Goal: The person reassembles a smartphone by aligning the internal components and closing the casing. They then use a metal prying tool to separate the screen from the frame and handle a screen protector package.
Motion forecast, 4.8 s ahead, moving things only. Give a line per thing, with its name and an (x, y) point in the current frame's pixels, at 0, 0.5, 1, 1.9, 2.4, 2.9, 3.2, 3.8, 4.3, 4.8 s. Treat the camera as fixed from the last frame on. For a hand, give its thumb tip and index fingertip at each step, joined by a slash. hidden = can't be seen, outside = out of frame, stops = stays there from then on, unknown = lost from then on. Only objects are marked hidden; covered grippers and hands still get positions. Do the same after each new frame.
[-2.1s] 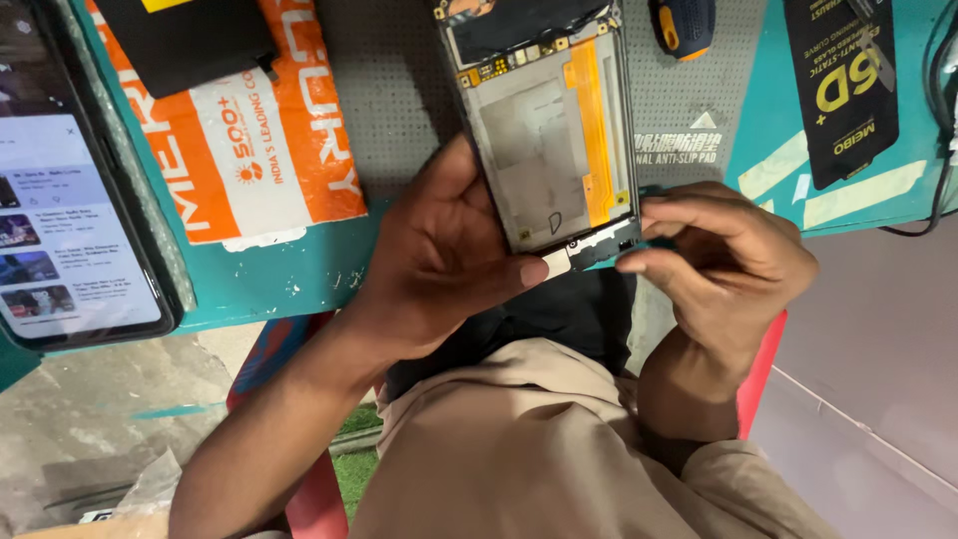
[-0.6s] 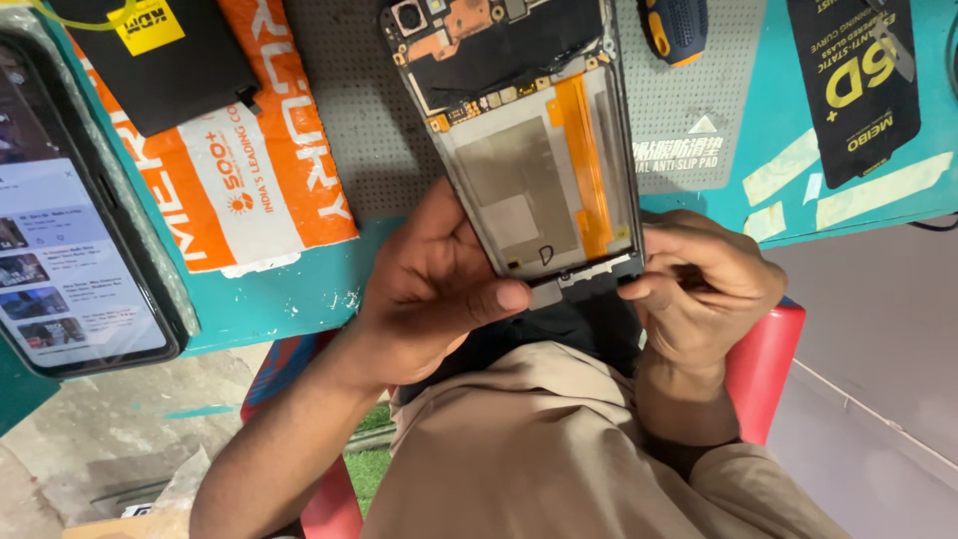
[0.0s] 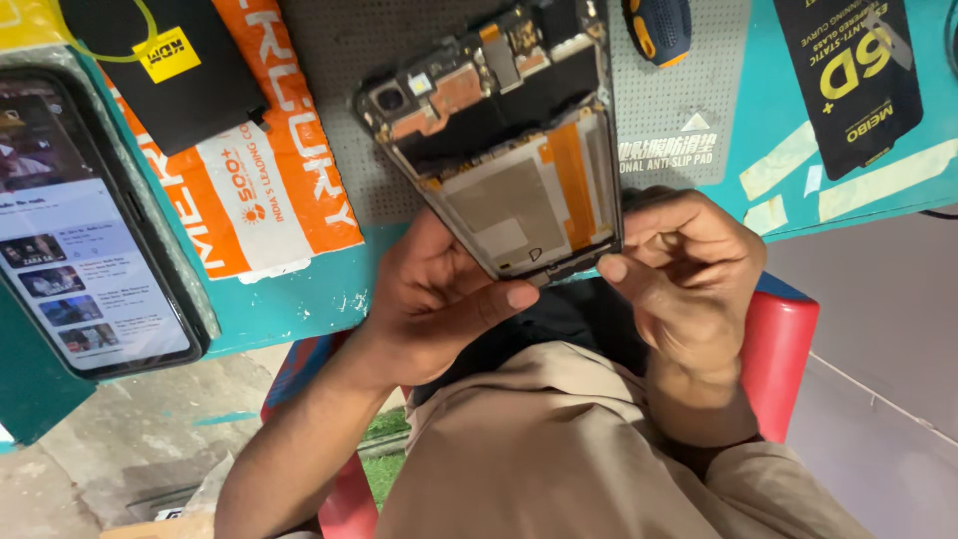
opened black smartphone: (506, 147) (506, 157) (636, 268) (593, 199) (595, 226) (575, 327) (555, 359) (514, 338) (522, 189) (524, 154)
left hand: (518, 296)/(508, 197) (522, 284)/(513, 221) (530, 315)/(577, 248) (541, 298)/(544, 251) (533, 299)/(541, 259) (536, 335)/(549, 235) (510, 316)/(543, 252) (527, 337)/(529, 226) (533, 279)/(516, 227) (537, 280)/(514, 209)
right hand: (611, 261)/(630, 237) (620, 276)/(634, 227) (634, 261)/(643, 245) (625, 268)/(650, 251) (621, 278)/(648, 262) (624, 297)/(639, 260) (606, 312)/(632, 273) (600, 268)/(629, 284) (608, 271)/(640, 246) (613, 256)/(633, 232)

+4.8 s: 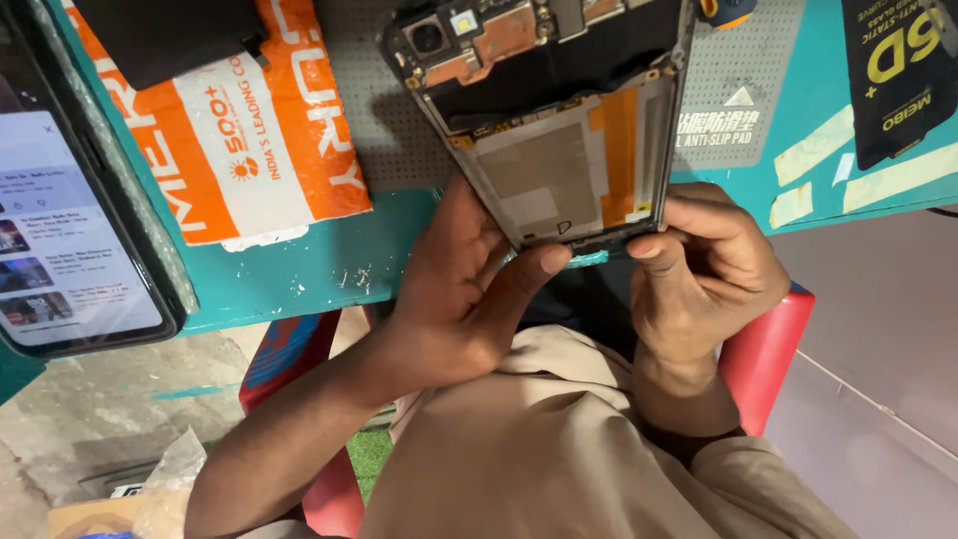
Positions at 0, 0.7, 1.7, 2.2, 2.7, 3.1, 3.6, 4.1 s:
opened black smartphone: (551, 117) (533, 119) (553, 94) (523, 87) (513, 91) (502, 86) (521, 75) (557, 87)
left hand: (558, 260)/(537, 178) (555, 272)/(532, 165) (550, 266)/(573, 182) (551, 249)/(563, 160) (558, 236)/(554, 170) (555, 241)/(550, 155) (571, 237)/(563, 167) (608, 234)/(491, 21)
right hand: (640, 236)/(660, 212) (655, 230)/(656, 196) (599, 266)/(684, 144) (597, 286)/(663, 160) (568, 252)/(616, 247) (580, 238)/(615, 228) (596, 234)/(622, 221) (604, 259)/(646, 228)

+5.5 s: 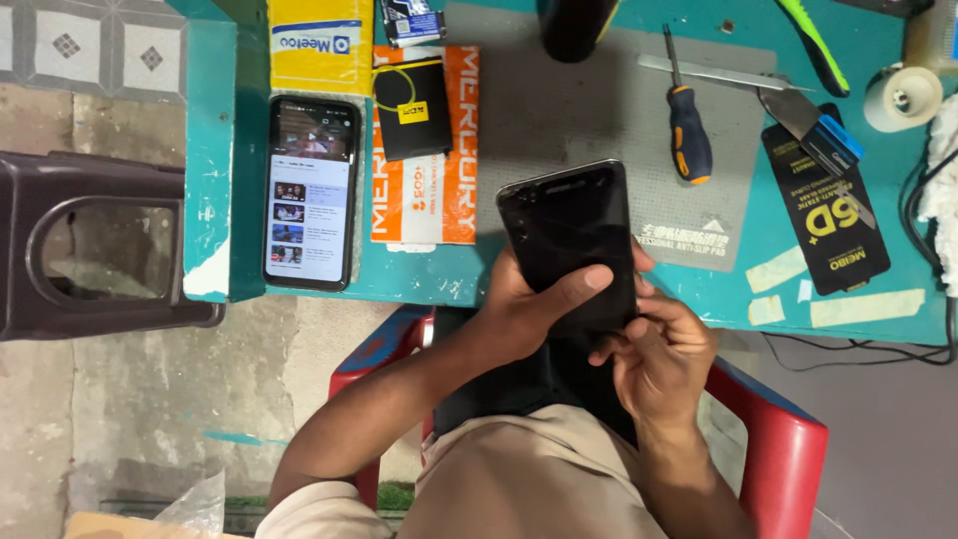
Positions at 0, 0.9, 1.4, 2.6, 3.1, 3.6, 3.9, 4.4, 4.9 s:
opened black smartphone: (572, 252) (584, 262) (582, 259) (567, 235) (555, 224) stops
thin metal prying blade: (859, 208) (859, 208) (859, 208) hidden (838, 259) (829, 260) (831, 242) (835, 244) (840, 246)
left hand: (602, 271)/(631, 253) (499, 255)/(613, 256) (499, 264)/(609, 248) (491, 219)/(603, 238) (482, 213)/(590, 215) (488, 212)/(600, 233) stops
right hand: (644, 322)/(636, 307) (615, 310)/(618, 297) (608, 307)/(611, 293) (872, 222)/(891, 223) (853, 288)/(871, 270) (840, 265)/(857, 256) (837, 267)/(839, 230) (849, 252)/(844, 233) (870, 271)/(843, 232)

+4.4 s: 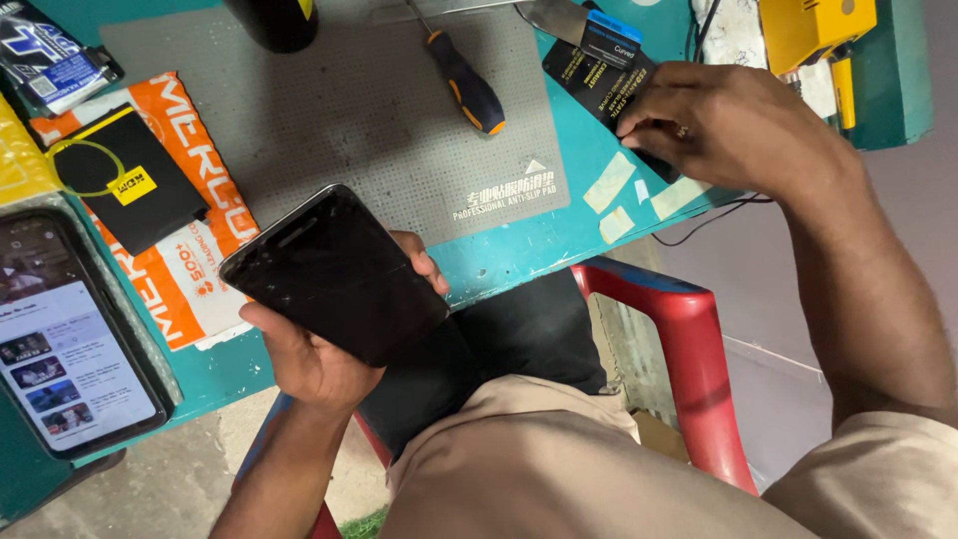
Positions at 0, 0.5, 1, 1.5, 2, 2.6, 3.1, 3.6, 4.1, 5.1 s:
opened black smartphone: (338, 277) (339, 277) (333, 280) (334, 279) (329, 276) (345, 281) (342, 270) (348, 271) (370, 335) (367, 312)
left hand: (234, 317)/(394, 252) (232, 315)/(392, 252) (222, 319)/(388, 253) (225, 317)/(390, 252) (223, 317)/(366, 235) (242, 314)/(392, 251) (242, 305)/(392, 234) (250, 298)/(393, 239) (289, 339)/(416, 323) (275, 315)/(409, 283)
right hand: (641, 143)/(629, 127) (668, 149)/(631, 123) (667, 127)/(643, 106) (670, 127)/(658, 111) (651, 131)/(646, 111) (589, 148)/(592, 130) (680, 137)/(679, 115) (477, 78)/(467, 55) (36, 309)/(28, 286) (554, 120)/(557, 117)

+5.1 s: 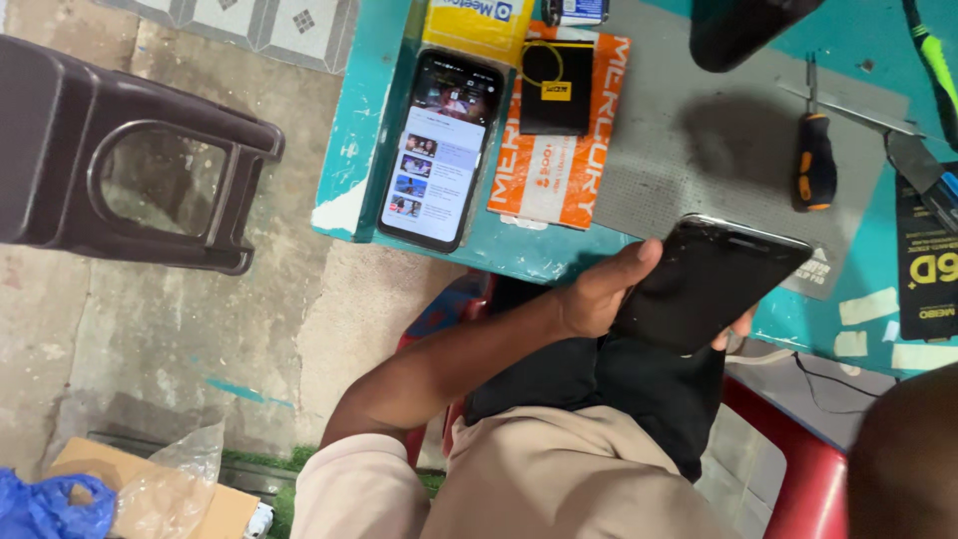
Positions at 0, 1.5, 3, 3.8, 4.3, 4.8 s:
opened black smartphone: (707, 284) (732, 280) (658, 235) (659, 240) stops
thin metal prying blade: hidden (869, 320) (782, 351) (738, 364) (738, 359) (733, 357)
left hand: (647, 238)/(743, 287) (662, 275)/(740, 296) (594, 186)/(700, 221) (590, 186)/(678, 219) (595, 189)/(679, 231) (601, 186)/(681, 233)
right hand: (875, 245)/(876, 244) (852, 309)/(907, 298) (800, 351)/(812, 356) (737, 380)/(762, 380) (743, 375)/(765, 374) (741, 370)/(760, 370)

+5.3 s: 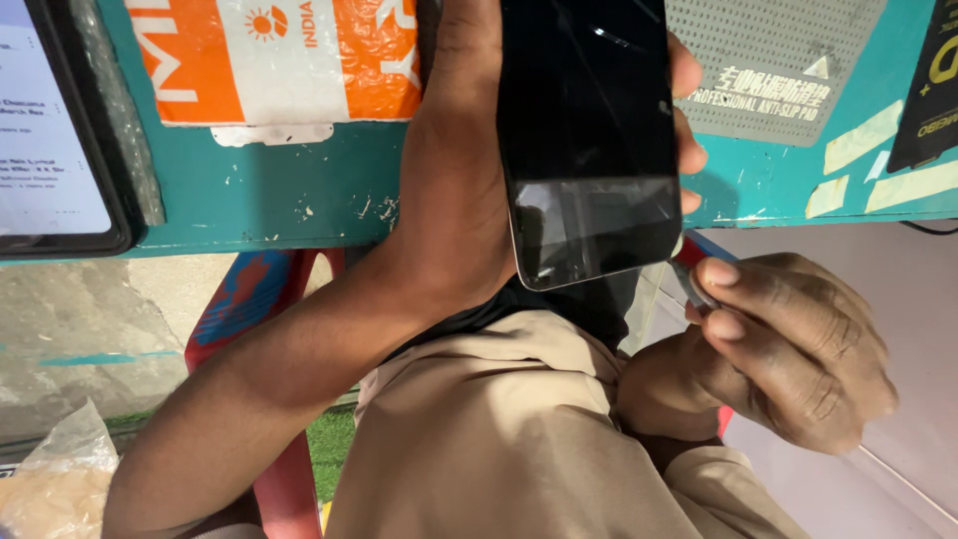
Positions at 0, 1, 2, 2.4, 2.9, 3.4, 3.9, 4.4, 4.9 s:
opened black smartphone: (590, 112) (577, 122) (581, 119) (583, 122) (584, 119) (579, 115) (595, 122) (635, 69) (588, 103)
thin metal prying blade: (692, 286) (668, 271) (676, 272) (674, 271) (678, 271) (663, 273) (656, 299) (684, 311) hidden
left hand: outside/(637, 66) outside/(637, 97) outside/(622, 77) outside/(621, 82) outside/(625, 91) outside/(624, 78) outside/(660, 75) outside/(690, 25) (402, 83)/(676, 108)
right hand: (695, 304)/(734, 307) (666, 288)/(710, 284) (673, 277)/(693, 292) (673, 288)/(692, 289) (693, 315)/(704, 296) (665, 281)/(677, 293) (658, 309)/(688, 308) (665, 339)/(745, 294) (657, 307)/(668, 312)

